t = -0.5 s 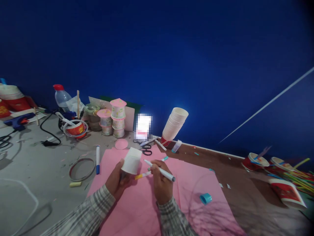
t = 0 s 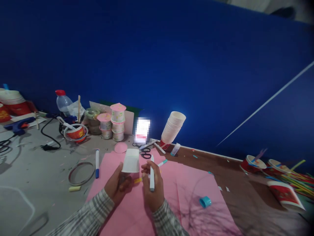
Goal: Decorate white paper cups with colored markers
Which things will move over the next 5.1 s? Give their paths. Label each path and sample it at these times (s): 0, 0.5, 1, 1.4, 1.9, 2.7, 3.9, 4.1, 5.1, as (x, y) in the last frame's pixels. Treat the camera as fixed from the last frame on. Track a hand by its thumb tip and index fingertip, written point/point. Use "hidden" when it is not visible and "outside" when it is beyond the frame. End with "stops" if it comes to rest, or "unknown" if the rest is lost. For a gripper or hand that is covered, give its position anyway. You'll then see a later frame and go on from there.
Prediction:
white paper cup: (131, 161) (134, 163) (135, 163) (131, 161) (126, 155) (133, 163) (127, 162) (124, 156) (127, 158)
white marker with grey end: (152, 174) (150, 175) (148, 178) (152, 178) (140, 195) (142, 189) (138, 195) (149, 182) (152, 159)
white marker with green end: (161, 164) (161, 164) (161, 164) (161, 164) (161, 164) (161, 164) (161, 164) (161, 164) (155, 169)
white marker with yellow cap: (140, 180) (140, 180) (140, 180) (140, 180) (140, 180) (140, 180) (140, 180) (142, 179) (147, 176)
grey marker cap: (121, 179) (124, 181) (123, 179) (122, 177) (121, 175) hidden (121, 188) (135, 169) (149, 166)
left hand: (122, 162)/(135, 167) (126, 164)/(133, 174) (125, 169)/(136, 174) (122, 165)/(134, 172) (114, 159)/(126, 168) (126, 167)/(132, 169) (116, 164)/(129, 167) (117, 160)/(125, 156) (125, 168)/(131, 165)
right hand: (145, 173)/(147, 161) (144, 174)/(145, 164) (142, 177)/(140, 170) (146, 178)/(148, 167) (138, 198)/(132, 186) (138, 183)/(133, 183) (133, 188)/(126, 191) (144, 177)/(140, 174) (161, 168)/(155, 166)

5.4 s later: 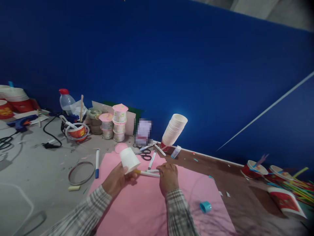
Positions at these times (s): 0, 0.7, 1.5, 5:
white paper cup: (130, 160) (128, 163) (132, 167) (137, 167)
white marker with green end: (155, 171) (169, 158) (149, 171) hidden
left hand: (127, 168)/(133, 165) (122, 164)/(134, 166) (132, 178)/(131, 158) unknown
right hand: (160, 171)/(155, 171) (168, 162)/(162, 160) (151, 167)/(147, 169) unknown

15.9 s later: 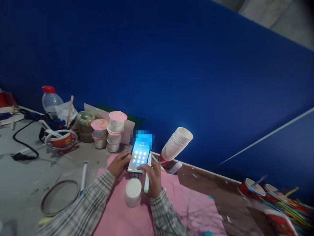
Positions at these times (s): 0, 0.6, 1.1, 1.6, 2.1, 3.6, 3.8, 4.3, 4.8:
white marker with green end: (148, 172) (148, 170) (150, 171) (151, 173) (153, 174) (155, 174) stops
black smartphone: (140, 153) (141, 156) (141, 155) (140, 154) (140, 154) (140, 153) (140, 153) (138, 149) (141, 143)
left hand: (132, 156)/(135, 152) (134, 158)/(137, 154) (133, 157)/(136, 153) (133, 157)/(136, 153) (132, 156)/(135, 152) (132, 156)/(135, 151) (132, 156)/(136, 151) (132, 153)/(134, 150) (134, 145)/(134, 142)
right hand: (143, 168)/(139, 166) (143, 167)/(140, 159) (145, 168)/(141, 161) unknown

